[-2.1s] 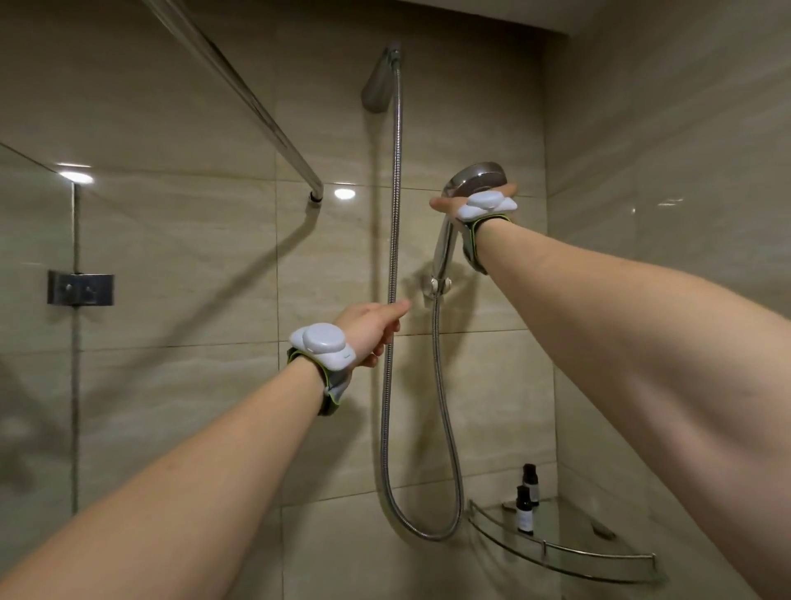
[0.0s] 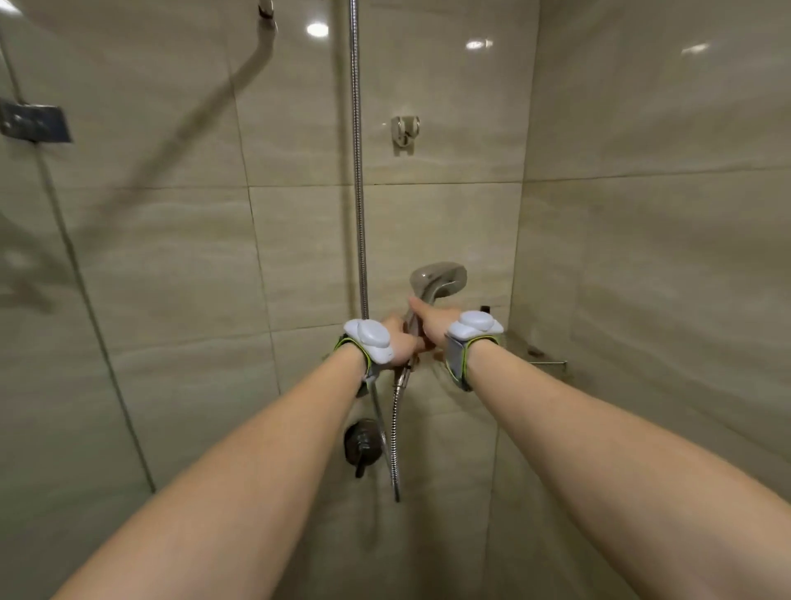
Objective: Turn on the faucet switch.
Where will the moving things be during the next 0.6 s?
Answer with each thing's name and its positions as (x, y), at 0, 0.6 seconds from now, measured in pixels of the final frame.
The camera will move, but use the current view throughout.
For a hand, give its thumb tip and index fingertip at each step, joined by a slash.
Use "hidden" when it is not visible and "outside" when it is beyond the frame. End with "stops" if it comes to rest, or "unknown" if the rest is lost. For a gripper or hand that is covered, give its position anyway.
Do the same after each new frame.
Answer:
chrome handheld shower head: (425, 301) (447, 422)
left hand: (424, 348)/(413, 351) (366, 408)/(367, 411)
right hand: (410, 296)/(409, 331) (439, 418)/(431, 432)

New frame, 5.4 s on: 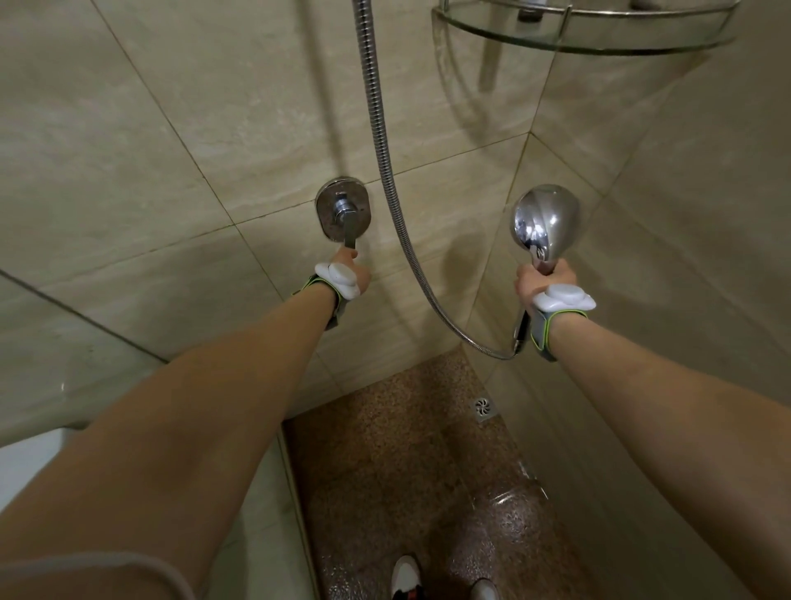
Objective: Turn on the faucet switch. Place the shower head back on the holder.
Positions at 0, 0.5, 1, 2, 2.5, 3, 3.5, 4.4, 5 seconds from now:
chrome handheld shower head: (541, 247) (531, 280) (538, 296) (538, 280) (539, 270) (529, 258) (526, 260) (499, 181) (509, 75)
left hand: (364, 273)/(349, 256) (368, 279)/(353, 261) (365, 289)/(348, 273) (355, 280)/(347, 258) (360, 264)/(353, 245) (351, 261)/(352, 240) (360, 259)/(356, 248) (471, 183)/(452, 204) (598, 85)/(456, 74)
right hand: (524, 269)/(532, 276) (510, 309)/(517, 304) (519, 329)/(517, 321) unknown

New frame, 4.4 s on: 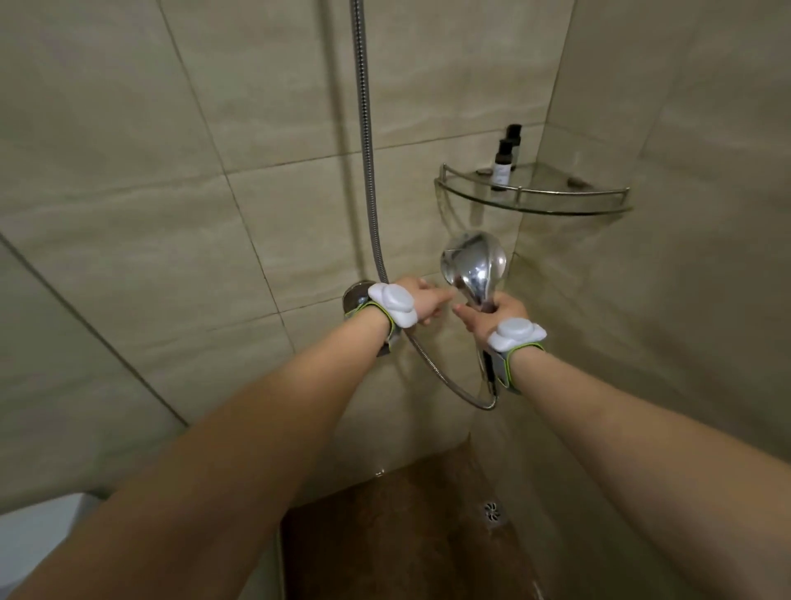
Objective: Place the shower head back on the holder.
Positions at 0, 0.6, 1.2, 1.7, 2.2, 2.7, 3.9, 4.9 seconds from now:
chrome handheld shower head: (478, 288) (477, 227) (489, 203) (501, 179) (481, 116) outside outside outside
flexible metal shower hose: (372, 223) (372, 223) (372, 223) (372, 223) (372, 223) (372, 223) (372, 223) (293, 17)
left hand: (457, 289)/(444, 303) (525, 239)/(445, 224) (487, 236)/(476, 175) (481, 206)/(502, 131) (448, 144)/(468, 84) (389, 62)/outside outside outside
right hand: (453, 306)/(468, 309) (464, 284)/(474, 275) (522, 230)/(559, 147) (493, 209)/(522, 113) (463, 128)/(520, 54) outside outside outside

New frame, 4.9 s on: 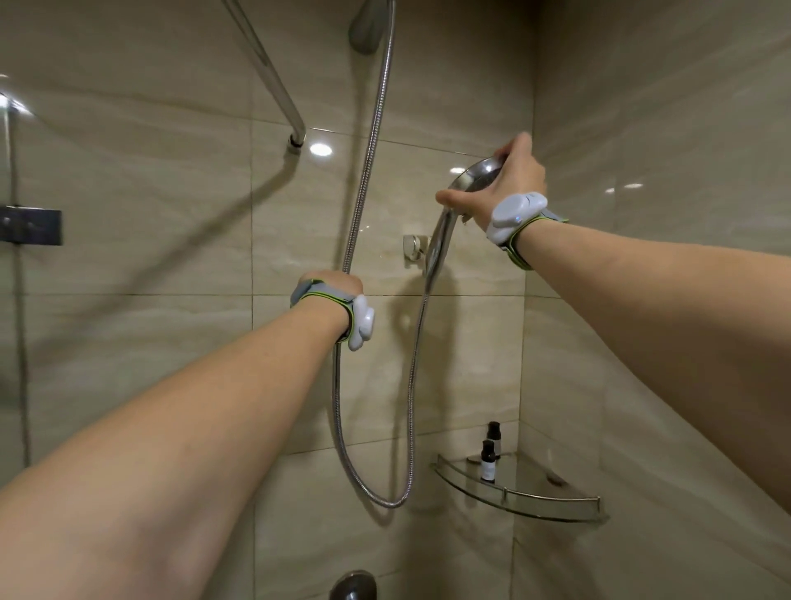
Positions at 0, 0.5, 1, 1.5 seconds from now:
chrome handheld shower head: (455, 204) (455, 183) (459, 160) (447, 174)
flexible metal shower hose: (336, 365) (345, 353) (370, 342) (369, 347)
left hand: (333, 326)/(336, 325) (337, 319)/(341, 319) (361, 313)/(364, 320) (353, 320)/(356, 312)
right hand: (434, 194)/(494, 164) (431, 165)/(494, 137) (440, 138)/(504, 110) (429, 153)/(486, 124)

